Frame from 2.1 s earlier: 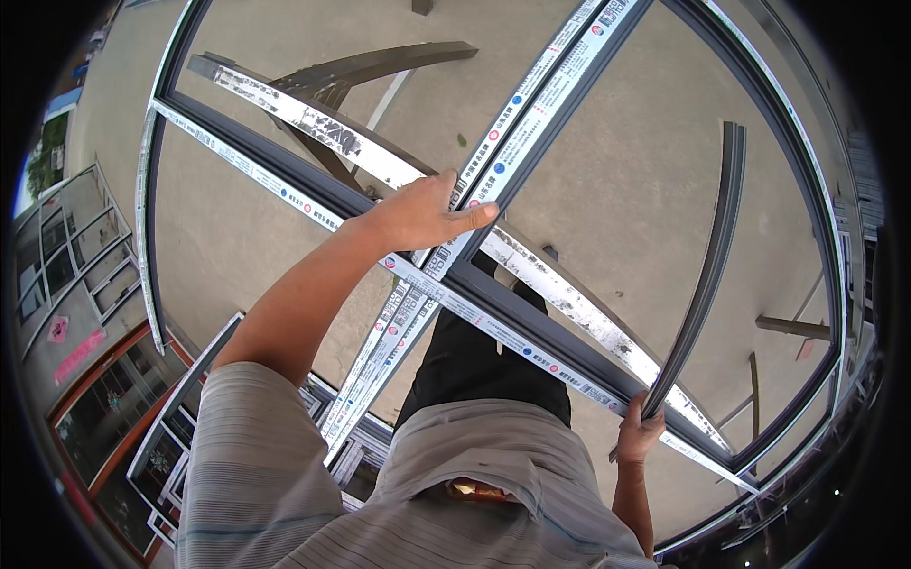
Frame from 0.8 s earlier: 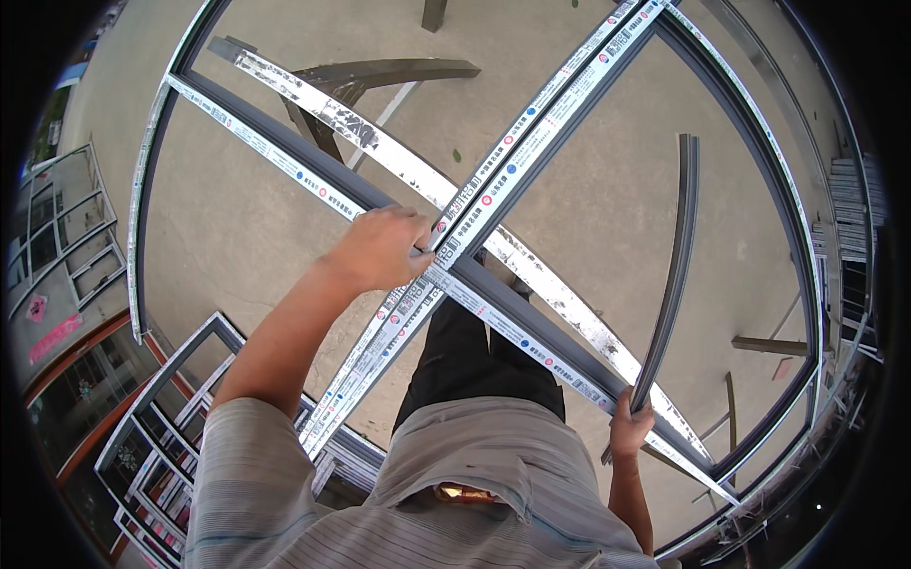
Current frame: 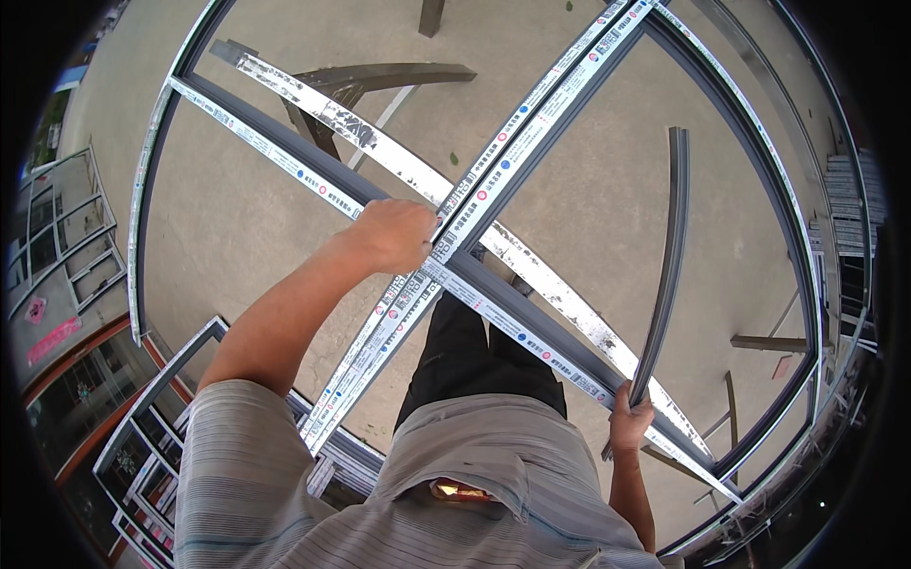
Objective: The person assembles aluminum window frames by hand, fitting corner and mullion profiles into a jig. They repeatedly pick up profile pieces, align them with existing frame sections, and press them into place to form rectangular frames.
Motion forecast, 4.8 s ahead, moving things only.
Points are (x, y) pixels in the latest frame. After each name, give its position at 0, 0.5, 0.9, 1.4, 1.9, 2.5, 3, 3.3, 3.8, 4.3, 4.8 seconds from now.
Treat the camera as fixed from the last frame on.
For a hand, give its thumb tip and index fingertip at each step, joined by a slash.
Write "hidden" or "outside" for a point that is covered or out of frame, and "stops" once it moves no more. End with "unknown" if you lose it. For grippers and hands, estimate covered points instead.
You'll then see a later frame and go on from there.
gray aluminum bead strip: (670, 273) (657, 272) (650, 269) (656, 278) stops
left hand: (420, 243)/(410, 244) (421, 249)/(413, 240) (403, 223)/(395, 217) (421, 255)/(411, 244) (419, 252)/(410, 248) (422, 248)/(413, 240) (417, 242)/(413, 239) (412, 259)/(411, 245) (415, 256)/(409, 249) stops

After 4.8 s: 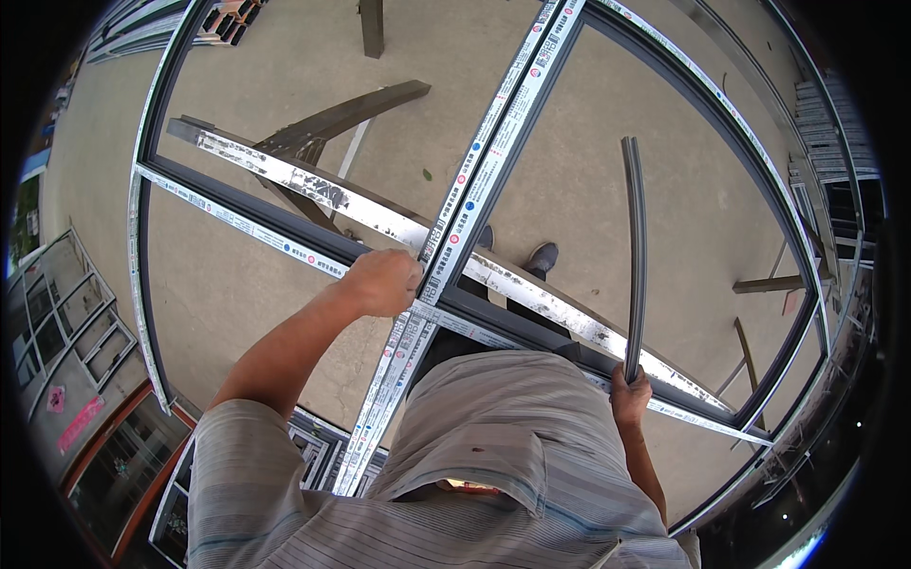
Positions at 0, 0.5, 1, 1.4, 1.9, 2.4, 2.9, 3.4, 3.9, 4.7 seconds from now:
gray aluminum bead strip: (636, 265) (636, 265) (636, 266) (636, 265) (631, 271) (622, 282) (617, 291) (643, 275) (673, 194) outside
aluminum bead strip with white printed film: (475, 145) (476, 147) (475, 147) (475, 147) (475, 153) (485, 148) (486, 134) (500, 129) (499, 120) (508, 103)
left hand: (406, 294)/(397, 292) (409, 293)/(401, 287) (411, 280)/(398, 277) (411, 255)/(405, 248) (460, 172)/(462, 194) (509, 67)/(512, 98) (522, 36)/(516, 78) (526, 42)/(520, 82) (545, 74)/(511, 86) (533, 113)/(499, 100)
right hand: (620, 364)/(621, 377) (621, 365)/(621, 376) (620, 365)/(621, 377) (620, 366)/(621, 377) (618, 366)/(622, 379) (614, 374)/(619, 387) (607, 382)/(613, 394) (627, 369)/(628, 383) (651, 304)/(655, 324) (571, 62)/(591, 83)

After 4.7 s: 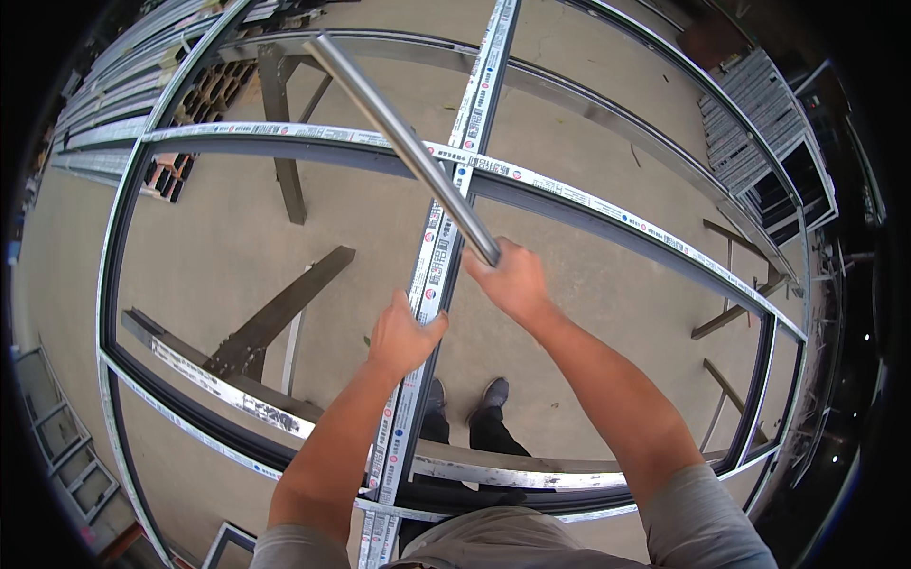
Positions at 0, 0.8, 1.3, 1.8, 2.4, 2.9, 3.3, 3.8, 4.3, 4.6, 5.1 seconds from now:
gray aluminum bead strip: (434, 178) (421, 170) (417, 169) (419, 168) (419, 170) (416, 169) (420, 174) (499, 238) (449, 167) (451, 152) (443, 146)
aluminum bead strip with white printed film: (419, 299) (414, 294) (415, 292) (413, 286) (414, 290) (414, 294) (417, 297) (409, 342) stops
left hand: (441, 317)/(408, 306) (438, 322)/(405, 315) (437, 322)/(404, 315) (428, 263)/(423, 288) (412, 251)/(412, 283) (412, 252)/(411, 283) (415, 252)/(414, 280) (423, 450)/(384, 434) (423, 434)/(389, 437) (425, 433)/(394, 444) (426, 430)/(397, 439)
right hand: (466, 255)/(491, 264) (428, 214)/(456, 227) (426, 212)/(454, 226) (433, 212)/(456, 225) (427, 209)/(452, 236) (416, 211)/(451, 231) (424, 216)/(453, 232) (436, 199)/(453, 217) (436, 184)/(468, 204) (442, 172)/(472, 190) (447, 175)/(481, 192)

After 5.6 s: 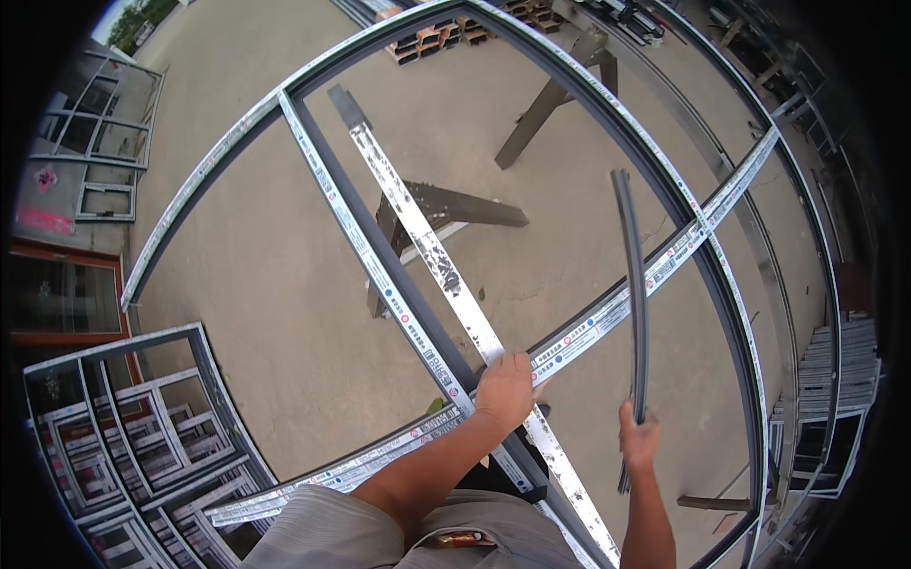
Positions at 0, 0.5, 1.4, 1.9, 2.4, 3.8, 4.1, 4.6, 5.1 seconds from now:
gray aluminum bead strip: (638, 313) (600, 386) (475, 523) (380, 544) (323, 556) (189, 510) (159, 478) (141, 441) (144, 383)
left hand: (545, 380)/(520, 368) (509, 385)/(491, 365) (411, 507)/(409, 497) (333, 541)/(315, 537) outside (228, 566)/(217, 556) (200, 547)/(194, 534) (158, 497)/(162, 488) (141, 436)/(140, 424)
right hand: (625, 403)/(625, 424) (585, 484)/(588, 495) (544, 548)/(566, 534) (430, 556)/(427, 554) outside (219, 562)/(223, 560) (194, 539)/(196, 537) (160, 497)/(163, 491) (139, 430)/(147, 425)

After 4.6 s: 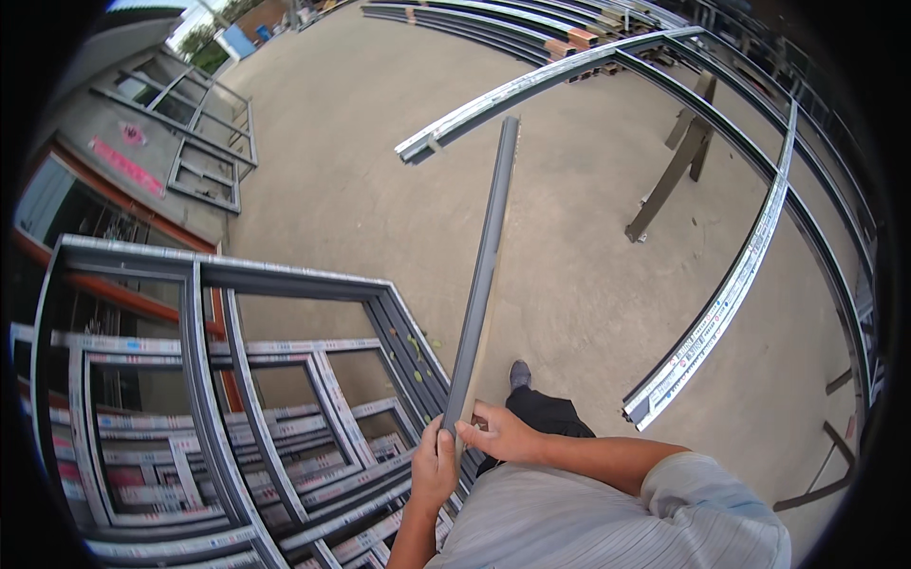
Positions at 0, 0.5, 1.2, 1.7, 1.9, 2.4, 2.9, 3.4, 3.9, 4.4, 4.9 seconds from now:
gray aluminum bead strip: (485, 267) (534, 173) (602, 81) (632, 70) (635, 63) (647, 52) (647, 56) (646, 60) (643, 62) stops
left hand: (447, 431)/(445, 416) (467, 272)/(460, 257) (543, 125)/(543, 119) (589, 87)/(588, 86) (605, 76)/(600, 78) (625, 66)/(621, 68) (602, 53)/(596, 55) (602, 61)/(599, 65) stops
right hand: (456, 428)/(449, 422) (467, 260)/(467, 269) (554, 116)/(547, 128) (607, 85)/(596, 95) (618, 76)/(607, 85) (638, 61)/(632, 69) (641, 62)/(637, 68) (638, 64)/(634, 69) (633, 65)/(629, 71) stops

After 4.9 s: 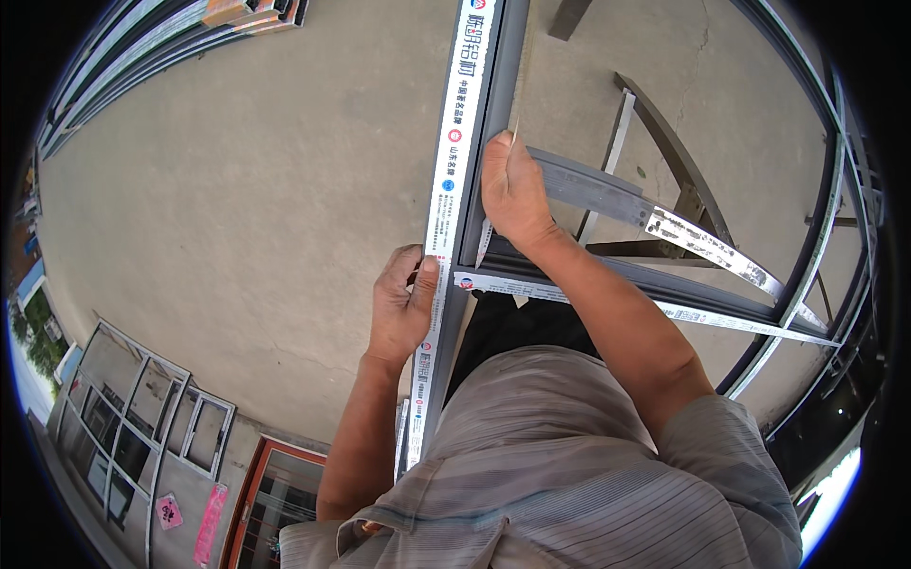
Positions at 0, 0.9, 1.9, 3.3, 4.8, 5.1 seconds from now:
gray aluminum bead strip: (505, 78) (493, 35) (491, 7) (503, 122) hidden hidden
left hand: (432, 261)/(438, 256) (510, 64)/(445, 51) (503, 77)/(448, 65) (528, 42)/(464, 13) (413, 189)/(361, 173) (401, 160)/(367, 154)
right hand: (492, 138)/(491, 150) (462, 161)/(480, 171) outside (470, 207)/(481, 221) (602, 383)/(600, 380) (552, 397)/(547, 392)

